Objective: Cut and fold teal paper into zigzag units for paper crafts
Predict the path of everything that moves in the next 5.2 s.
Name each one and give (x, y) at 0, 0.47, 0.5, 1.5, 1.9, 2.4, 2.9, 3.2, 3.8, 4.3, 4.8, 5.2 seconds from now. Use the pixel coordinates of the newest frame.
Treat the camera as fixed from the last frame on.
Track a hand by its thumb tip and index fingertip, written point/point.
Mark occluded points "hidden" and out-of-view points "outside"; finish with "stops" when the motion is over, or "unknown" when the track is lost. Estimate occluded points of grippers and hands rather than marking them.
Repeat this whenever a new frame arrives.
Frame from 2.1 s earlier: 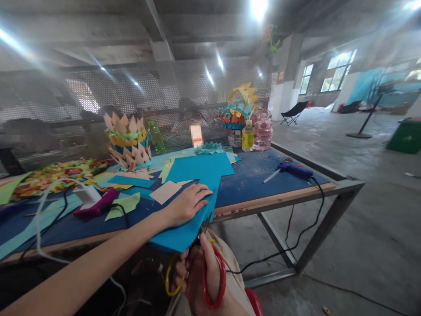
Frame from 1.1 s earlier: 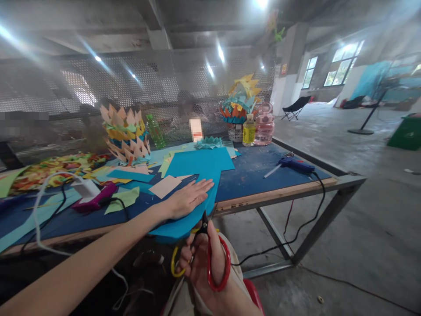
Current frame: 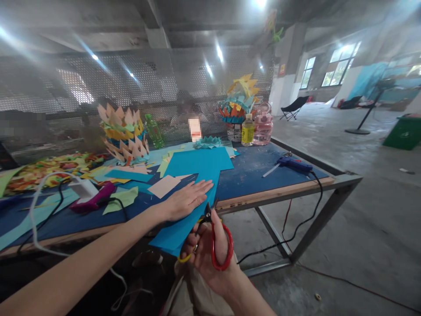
red and yellow handled scissors: (207, 227) (206, 231) (206, 231) (208, 230) (212, 228) (213, 225) (216, 222) (216, 220) (255, 194) (250, 171) (264, 174) (264, 174)
stack of teal paper strips: (184, 220) (183, 223) (183, 224) (181, 233) (182, 235) (183, 234) (183, 234) (183, 235) (190, 225) (189, 224) (206, 194) (204, 192)
right hand: (213, 209)/(196, 231) (212, 212)/(196, 236) (213, 212)/(196, 236) (213, 214)/(198, 236) (214, 210)/(203, 233) (218, 207)/(201, 230) (220, 205)/(203, 226) (221, 203)/(204, 224) (238, 195)/(246, 201) (247, 171)/(250, 169) (227, 176)/(229, 174) (221, 174)/(224, 171)

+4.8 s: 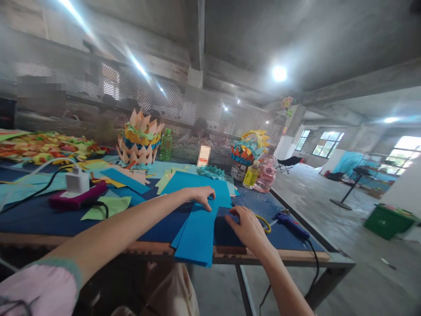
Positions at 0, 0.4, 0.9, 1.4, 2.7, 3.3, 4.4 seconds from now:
stack of teal paper strips: (199, 228) (200, 225) (198, 171) (193, 188) stops
left hand: (210, 210)/(213, 200) (211, 204)/(210, 197) (186, 167)/(182, 166) (180, 177)/(178, 172) (181, 185)/(182, 180) (183, 184)/(181, 183) (184, 183)/(182, 178)
right hand: (228, 215)/(230, 213) (224, 213)/(225, 209) (208, 181)/(213, 179) (204, 187)/(207, 182) (213, 177)/(213, 178) (208, 180)/(211, 179) (211, 185)/(214, 172)

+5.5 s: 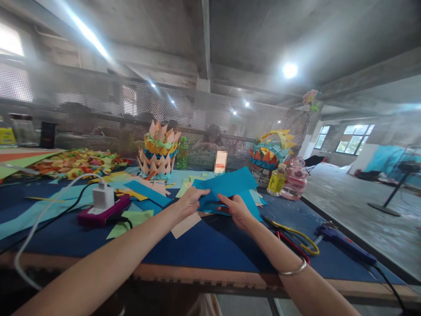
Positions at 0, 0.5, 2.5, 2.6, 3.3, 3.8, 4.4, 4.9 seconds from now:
stack of teal paper strips: (224, 188) (229, 189) (224, 191) (223, 190) (226, 180) (227, 185) (222, 188) (220, 191)
right hand: (216, 195)/(217, 198) (224, 191)/(231, 195) (226, 189)/(225, 187) (226, 187)/(226, 187) (230, 181)/(228, 179) (225, 186)/(233, 196) (220, 193)/(222, 195) (218, 198)/(220, 199)

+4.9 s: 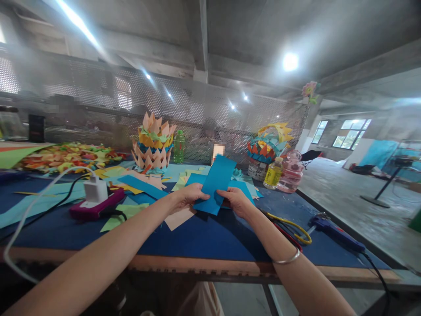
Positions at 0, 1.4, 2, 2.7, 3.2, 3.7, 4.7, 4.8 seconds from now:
peach paper template card: (179, 219) (196, 177) (211, 197) stops
left hand: (215, 201)/(210, 197) (201, 174)/(194, 176) (212, 188)/(206, 190) (210, 189)/(201, 191) (211, 190)/(201, 191) (209, 189)/(201, 192) (209, 188)/(205, 178) (210, 187)/(204, 177)

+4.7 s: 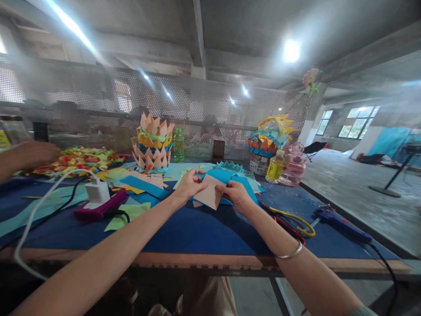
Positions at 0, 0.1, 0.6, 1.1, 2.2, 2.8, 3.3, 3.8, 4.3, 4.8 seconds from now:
stack of teal paper strips: (220, 178) (220, 178) (222, 174) (225, 173) (230, 171) (229, 172) (228, 173) (229, 173) (229, 174) (220, 183)
peach paper template card: (210, 192) (210, 192) (214, 185) (211, 181) (210, 178) (210, 179) (209, 179) (209, 179) (209, 180) (204, 185)
left hand: (209, 185)/(204, 176) (210, 184)/(204, 174) (216, 190)/(214, 188) (208, 181)/(206, 179) (213, 179)/(213, 180) (210, 177)/(209, 182) (209, 177)/(209, 180) (208, 178)/(210, 179) (209, 177)/(209, 179) (200, 182)/(199, 182)
right hand: (214, 187)/(219, 186) (214, 186)/(219, 186) (218, 182)/(227, 184) (218, 180)/(230, 184) (220, 180)/(223, 183) (218, 181)/(222, 185) (218, 182)/(223, 185) (218, 182)/(223, 186) (218, 184)/(223, 186) (231, 152)/(233, 151)

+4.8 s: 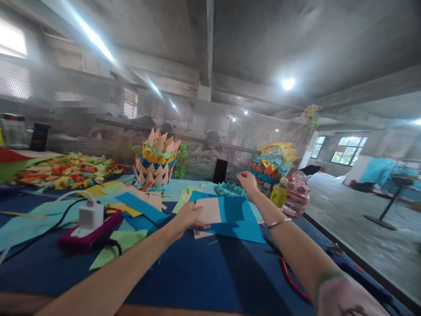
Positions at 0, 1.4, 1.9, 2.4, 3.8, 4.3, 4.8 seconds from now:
red and yellow handled scissors: (285, 263) (285, 263) (285, 263) (285, 263) (266, 239) (223, 218) (223, 213)
stack of teal paper strips: (224, 210) (225, 223) (224, 222) (227, 215) (220, 196) (209, 183) (213, 186)
peach paper template card: (208, 211) (210, 224) (210, 223) (210, 217) (203, 199) (195, 187) (199, 191)
left hand: (204, 207)/(202, 206) (206, 218)/(202, 220) (209, 215)/(202, 220) (210, 212)/(206, 214) (204, 198)/(203, 196) (193, 187)/(194, 186) (196, 190)/(200, 188)
right hand: (236, 175)/(238, 174) (215, 175)/(227, 173) (223, 169)/(225, 171) (238, 166)/(239, 168) (263, 249)/(258, 233) (219, 205)/(216, 217) (218, 209)/(217, 211)

